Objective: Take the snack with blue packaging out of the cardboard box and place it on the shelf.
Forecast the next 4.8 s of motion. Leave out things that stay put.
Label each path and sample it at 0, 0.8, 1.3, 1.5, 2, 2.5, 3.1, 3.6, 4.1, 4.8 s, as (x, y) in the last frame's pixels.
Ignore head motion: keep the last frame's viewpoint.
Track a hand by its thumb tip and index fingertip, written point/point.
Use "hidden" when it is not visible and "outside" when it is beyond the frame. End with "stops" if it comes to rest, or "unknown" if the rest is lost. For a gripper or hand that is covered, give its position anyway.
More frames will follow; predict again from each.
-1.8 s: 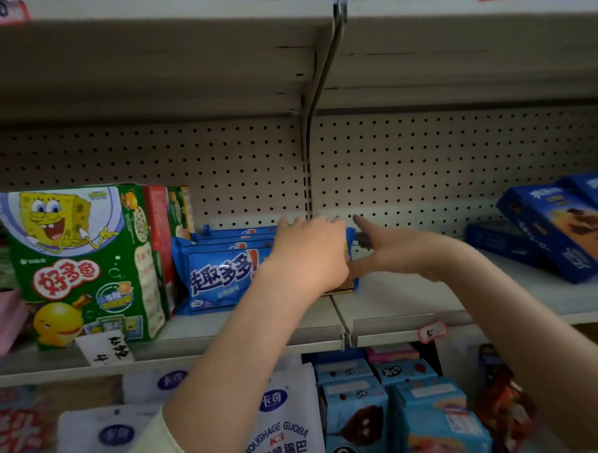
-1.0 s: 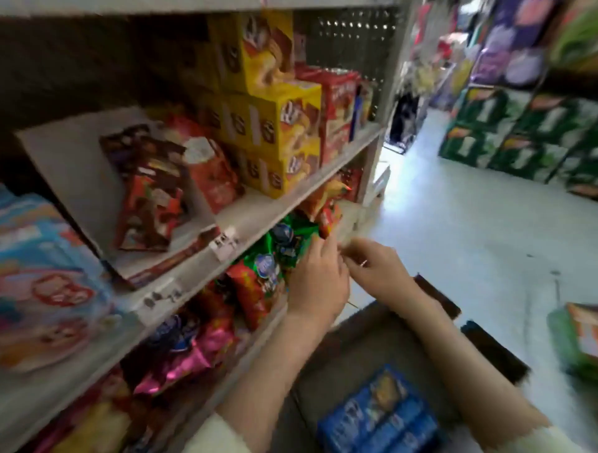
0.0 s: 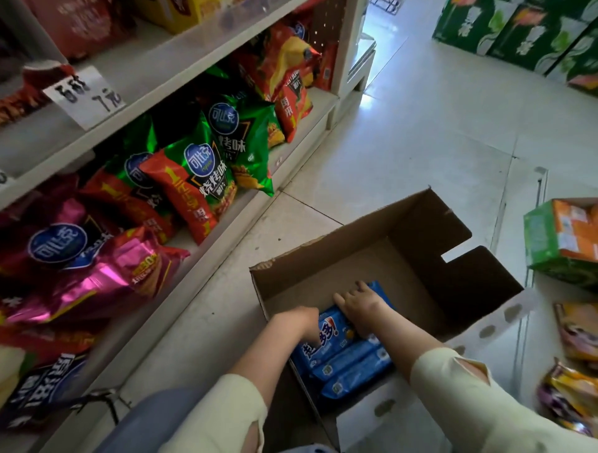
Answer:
blue chocolate cookie packs: (338, 327) (342, 341) (340, 326) (341, 330) (341, 338) (353, 307) hidden hidden hidden hidden
left hand: (320, 344)/(315, 323) (313, 357)/(311, 338) (301, 335)/(299, 325) (306, 338)/(301, 328) (328, 351)/(321, 317) (356, 315)/(344, 280) outside unknown
right hand: (355, 333)/(334, 291) (366, 350)/(345, 322) (326, 310)/(342, 308) (346, 334)/(349, 310) (350, 347)/(340, 317) (368, 321)/(347, 276) (284, 65)/outside unknown

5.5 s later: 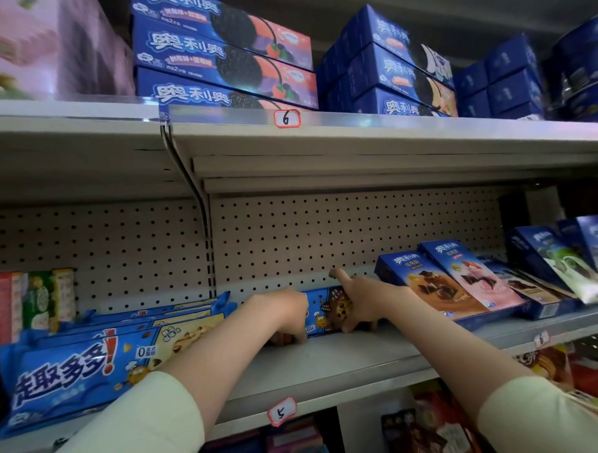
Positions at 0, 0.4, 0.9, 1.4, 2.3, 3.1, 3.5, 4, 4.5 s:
blue chocolate cookie packs: (322, 312) (318, 312) (317, 314) (318, 317) (312, 321) (312, 320) (312, 319) (309, 312) (303, 308)
left hand: (305, 336)/(293, 333) (303, 292)/(294, 283) (268, 290)/(270, 306) (274, 283)/(264, 290) (317, 282)/(293, 321) (326, 331)/(300, 311) (308, 335)/(296, 290) (289, 336)/(296, 278) (288, 321)/(288, 286)
right hand: (347, 328)/(328, 271) (328, 277)/(339, 272) (338, 279)/(341, 285) (335, 288)/(336, 290) (329, 294)/(334, 302) (321, 289)/(331, 293) (333, 329)/(323, 290) (325, 330)/(313, 286) (323, 305)/(315, 267)

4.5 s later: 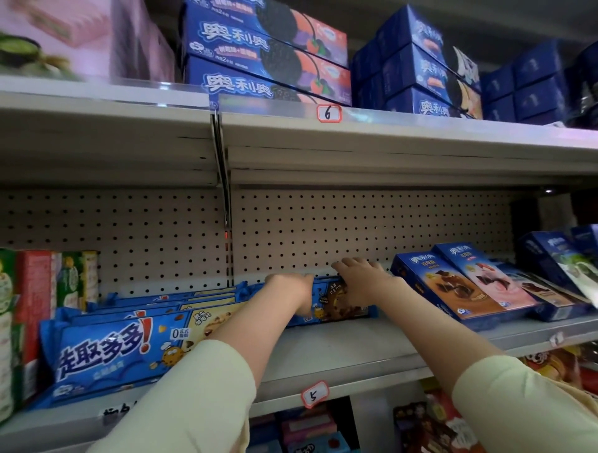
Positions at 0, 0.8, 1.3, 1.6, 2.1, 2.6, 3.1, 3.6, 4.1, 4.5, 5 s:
left hand: (307, 312)/(305, 279) outside unknown
right hand: (340, 299)/(331, 261) outside unknown

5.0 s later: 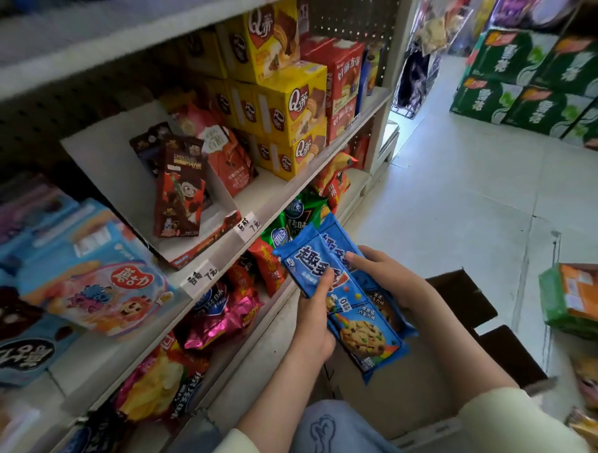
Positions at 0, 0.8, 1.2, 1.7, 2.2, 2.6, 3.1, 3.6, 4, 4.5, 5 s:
blue chocolate cookie pack: (364, 276) outside hidden hidden outside outside outside outside outside hidden hidden
blue rainbow-chip cookie pack: (338, 301) (585, 31) hidden hidden hidden hidden hidden outside outside outside outside
left hand: (335, 270)/(337, 271) (445, 83)/(421, 150) unknown
right hand: (343, 253)/(338, 258) (443, 73)/(429, 93) unknown

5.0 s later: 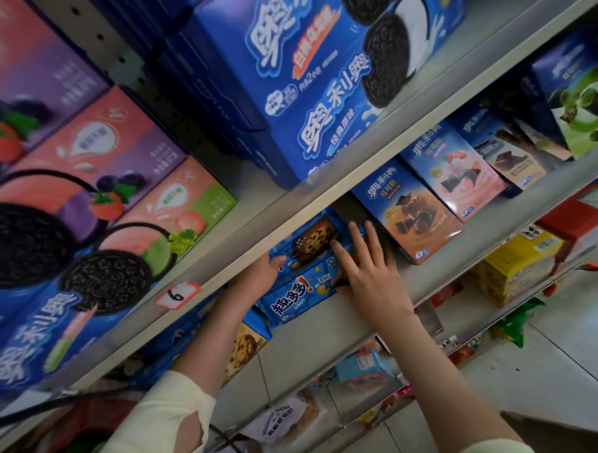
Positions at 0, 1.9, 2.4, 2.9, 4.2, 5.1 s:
blue chocolate cookie packs: (299, 245) (273, 219) (273, 216) (269, 225) (283, 226) (279, 229)
blue rainbow-chip cookie pack: (306, 288) (293, 273) (297, 276) (295, 273) (303, 267) (296, 277)
left hand: (285, 254)/(268, 241) (259, 217)/(256, 204) (257, 215)/(249, 209) (270, 219)/(254, 213) (294, 265)/(280, 226) (275, 239)/(252, 209)
right hand: (343, 292)/(340, 240) (327, 280)/(323, 231) (307, 261)/(329, 211) (311, 249)/(339, 209) (317, 263)/(336, 215) (317, 264)/(346, 218)

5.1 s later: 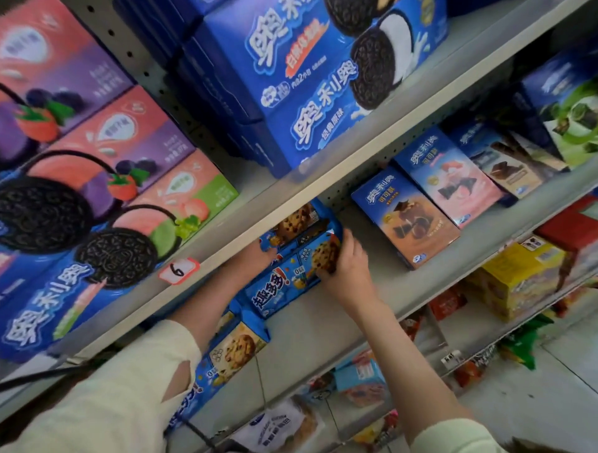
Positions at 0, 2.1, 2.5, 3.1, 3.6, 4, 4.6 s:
blue chocolate cookie packs: (280, 232) (289, 249) stops
blue chocolate cookie pack: (290, 252) (285, 278) (287, 277) (291, 272) (295, 275) stops
blue rainbow-chip cookie pack: (293, 275) hidden hidden (276, 225) (276, 225) hidden hidden
blue and cream cookie pack: (215, 369) (215, 369) (215, 369) (215, 369) (215, 369) (186, 380) (162, 396)
right hand: (317, 267)/(346, 224) (308, 252)/(336, 211) (314, 255)/(339, 222) (332, 242)/(342, 225) (333, 242)/(348, 225) (237, 316)/(252, 289) (225, 367)/(230, 316)

